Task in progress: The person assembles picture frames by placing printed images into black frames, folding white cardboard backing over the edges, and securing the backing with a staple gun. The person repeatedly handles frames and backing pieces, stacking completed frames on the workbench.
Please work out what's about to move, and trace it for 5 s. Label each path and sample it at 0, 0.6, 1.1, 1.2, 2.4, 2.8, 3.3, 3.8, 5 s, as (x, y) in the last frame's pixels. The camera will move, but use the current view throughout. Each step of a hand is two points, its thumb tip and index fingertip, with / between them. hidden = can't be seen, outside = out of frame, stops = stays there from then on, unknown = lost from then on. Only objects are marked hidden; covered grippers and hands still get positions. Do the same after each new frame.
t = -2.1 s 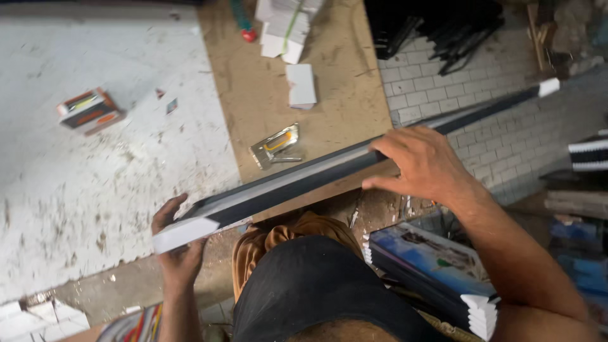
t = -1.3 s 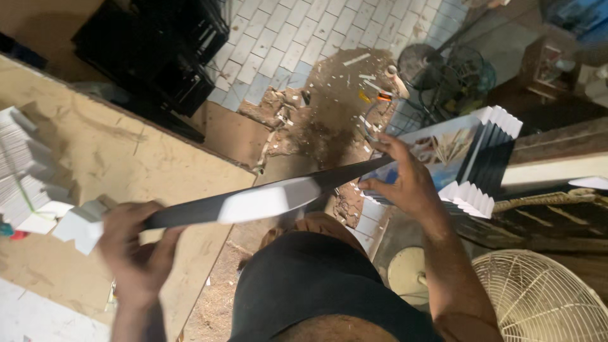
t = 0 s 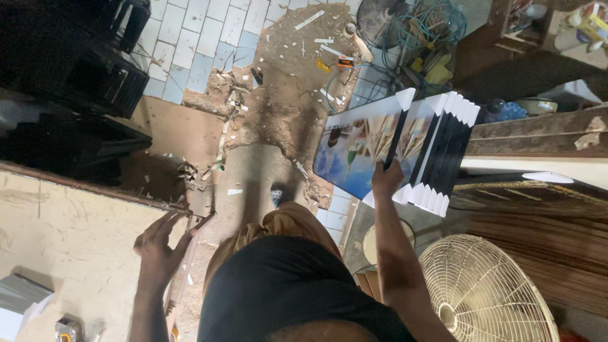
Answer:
black-framed blue sky picture: (361, 147) (362, 138) (346, 135) stops
left hand: (194, 233)/(183, 215) (170, 260)/(154, 247) (150, 269)/(135, 255) (139, 266)/(124, 252) unknown
right hand: (379, 157)/(385, 163) (385, 145)/(397, 144) (340, 158)/(341, 150) (321, 164)/(325, 156) (92, 261)/(110, 242) outside outside outside outside

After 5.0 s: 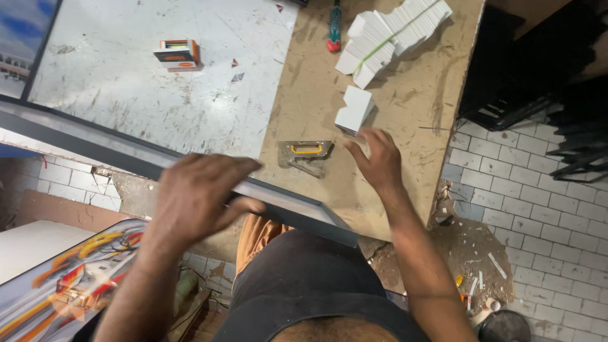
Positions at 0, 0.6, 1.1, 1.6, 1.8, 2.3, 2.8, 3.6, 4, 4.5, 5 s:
black-framed orange calligraphy picture: (161, 163) (190, 152) (262, 163) (269, 168) (267, 169) (254, 166) (206, 168) (206, 187) (204, 189) (192, 190) (146, 176)
metal staple gun with yellow grip: (305, 154) (305, 154) (305, 154) (305, 154) (305, 154) (305, 154) (310, 157) (348, 243) (338, 234) (315, 172) (315, 172)
white cardboard corner piece: (354, 106) (373, 107) (402, 214) (389, 205) (397, 206) (382, 232) (364, 237) (338, 256) (337, 256) (338, 259) (333, 244)
left hand: (261, 200)/(257, 162) (350, 235)/(360, 214) (382, 229)/(391, 190) (372, 211)/(381, 200) (374, 215)/(383, 201) (366, 243)/(382, 215) (342, 253)/(353, 234) (326, 267)/(330, 250) (328, 267)/(329, 250) (327, 275)/(330, 250) (322, 253)/(323, 224)
right hand: (348, 145)/(360, 135) (381, 120)/(382, 114) (395, 228)/(407, 220) (379, 215)/(394, 209) (381, 218)/(394, 208) (359, 214)/(355, 224) (304, 180)/(309, 157) (372, 252)/(356, 230) (348, 237)/(343, 223) (318, 165)/(328, 148) (365, 123)/(362, 123)

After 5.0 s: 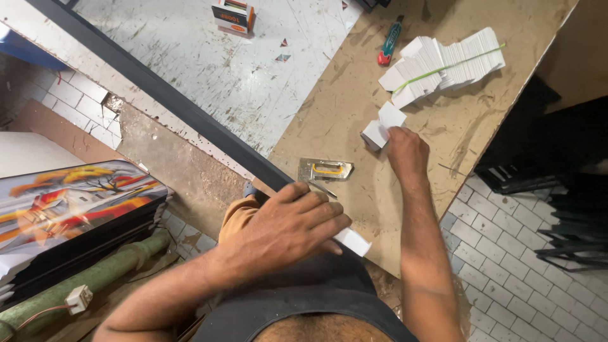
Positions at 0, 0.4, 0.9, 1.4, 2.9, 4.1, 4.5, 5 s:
black-framed orange calligraphy picture: (181, 109) (222, 118) (257, 149) (187, 116) (176, 133) (189, 150) (186, 151) (186, 143)
metal staple gun with yellow grip: (325, 172) (325, 172) (325, 172) (325, 172) (325, 172) (215, 184) (220, 190) (351, 138)
white cardboard corner piece: (352, 241) (365, 218) hidden hidden hidden hidden hidden hidden
white cardboard corner piece: (390, 118) (503, 192) (361, 140) (231, 100) (165, 142) (148, 175) (148, 176) (145, 162)
left hand: (329, 246)/(341, 218) (168, 64)/(160, 47) (234, 113)/(238, 107) (184, 105)/(176, 73) (157, 146)/(173, 132) (143, 175)/(164, 168) (144, 175)/(166, 167) (138, 161)/(158, 158)
right hand: (394, 134)/(391, 134) (487, 210)/(481, 209) (370, 154)/(381, 161) (221, 103)/(232, 100) (224, 134)/(233, 159) (182, 167)/(207, 193) (179, 167)/(212, 194) (324, 144)/(339, 132)

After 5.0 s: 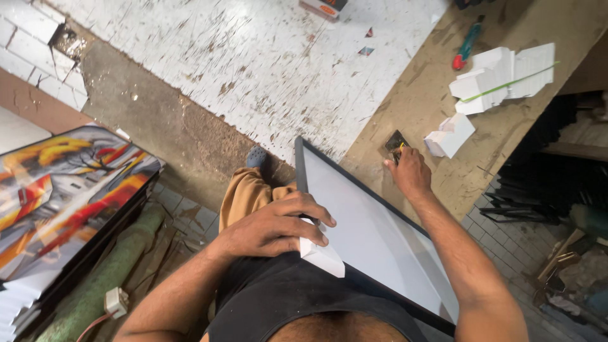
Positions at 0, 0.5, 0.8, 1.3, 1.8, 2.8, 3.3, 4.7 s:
black-framed orange calligraphy picture: (380, 237) (463, 217) (497, 212) outside (402, 156) (530, 205) (585, 224) (558, 229)
white cardboard corner piece: (321, 256) (368, 131) (409, 64) hidden hidden hidden hidden hidden
white cardboard corner piece: hidden (459, 133) (459, 133) (459, 133) (459, 133) (469, 138) (551, 257) (514, 268)
left hand: (304, 253)/(322, 244) (320, 157)/(324, 132) (336, 151)/(321, 131) outside (397, 161)/(399, 143) (495, 271)/(510, 258) (524, 261)/(545, 245) (493, 266)/(519, 253)
right hand: (385, 162)/(400, 150) (461, 232)/(482, 219) (531, 234)/(556, 233) outside (367, 208)/(361, 199) (440, 146)/(444, 143) (515, 256)/(513, 250) (481, 243)/(459, 244)

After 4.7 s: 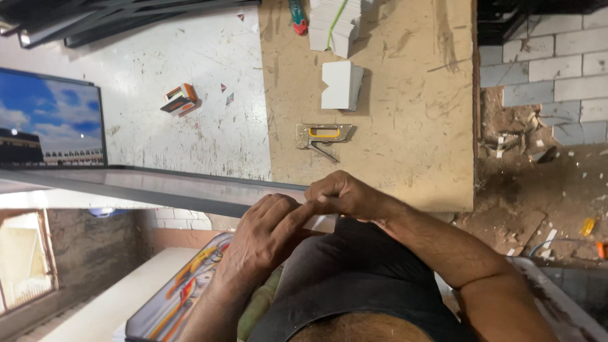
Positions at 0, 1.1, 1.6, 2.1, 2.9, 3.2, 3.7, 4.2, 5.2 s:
black-framed orange calligraphy picture: (157, 188) (147, 214) (150, 216) (129, 218) (100, 227) (136, 216) (168, 206) (94, 242) (101, 226)
metal staple gun with yellow grip: (325, 136) (320, 221) (320, 232) (294, 165) (309, 147) stops
white cardboard corner piece: (321, 221) (244, 258) (247, 264) (242, 265) (198, 282) (229, 264) hidden hidden outside
white cardboard corner piece: (336, 85) (336, 85) (336, 85) (336, 85) (342, 70) (423, 39) (332, 108) (276, 133) (210, 183)
left hand: (312, 230)/(319, 198) (274, 268)/(271, 250) (276, 266)/(273, 251) (274, 273)/(268, 255) (259, 270)/(248, 238) (104, 207)/(83, 193) (183, 212)/(179, 207) (110, 223)/(97, 208) (119, 225)/(110, 214)
right hand: (323, 202)/(329, 211) (318, 225)/(320, 217) (317, 236)/(323, 217) (295, 168)/(296, 152) (319, 104)/(320, 100) (384, 92)/(389, 88) (237, 181)/(251, 181) (143, 196)/(150, 195) (101, 225)/(87, 219)

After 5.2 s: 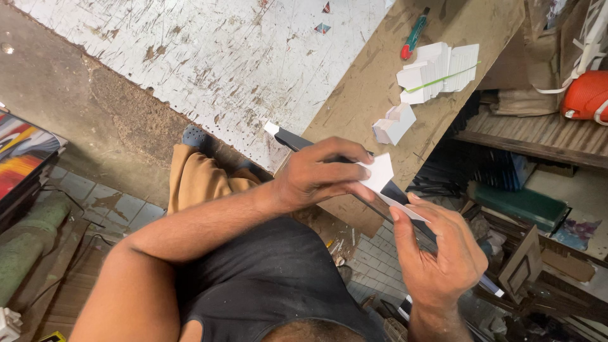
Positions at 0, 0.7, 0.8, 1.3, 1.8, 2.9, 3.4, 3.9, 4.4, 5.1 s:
black-framed orange calligraphy picture: (394, 209) (381, 220) (385, 227) (366, 240) (357, 235) (415, 238) (419, 272) (431, 327) (367, 325) (342, 334)
metal staple gun with yellow grip: (354, 156) (354, 156) (354, 156) (335, 158) (335, 248) (353, 154) stops
white cardboard corner piece: (272, 127) (286, 130) (288, 130) (285, 138) (282, 133) (322, 140) (411, 225) (468, 279) (386, 289) outside
white cardboard corner piece: (491, 285) hidden hidden hidden hidden hidden outside hidden hidden hidden
white cardboard corner piece: (385, 182) (361, 236) (354, 249) (332, 274) (328, 274) (381, 236) (497, 315) outside outside outside
left hand: (362, 199)/(364, 176) (333, 236)/(352, 217) (322, 247)/(336, 227) (296, 263)/(311, 251) (297, 270)/(311, 248) (322, 230)/(334, 206) (356, 183)/(349, 166) (427, 294)/(440, 292) (372, 327)/(379, 334) (317, 255)/(324, 240)
right hand: (392, 207)/(412, 203) (366, 174)/(365, 198) (380, 142)/(381, 153) (337, 169)/(341, 162) (343, 253)/(350, 265) (405, 246)/(399, 223) (446, 311)/(453, 312) outside (353, 340)/outside outside

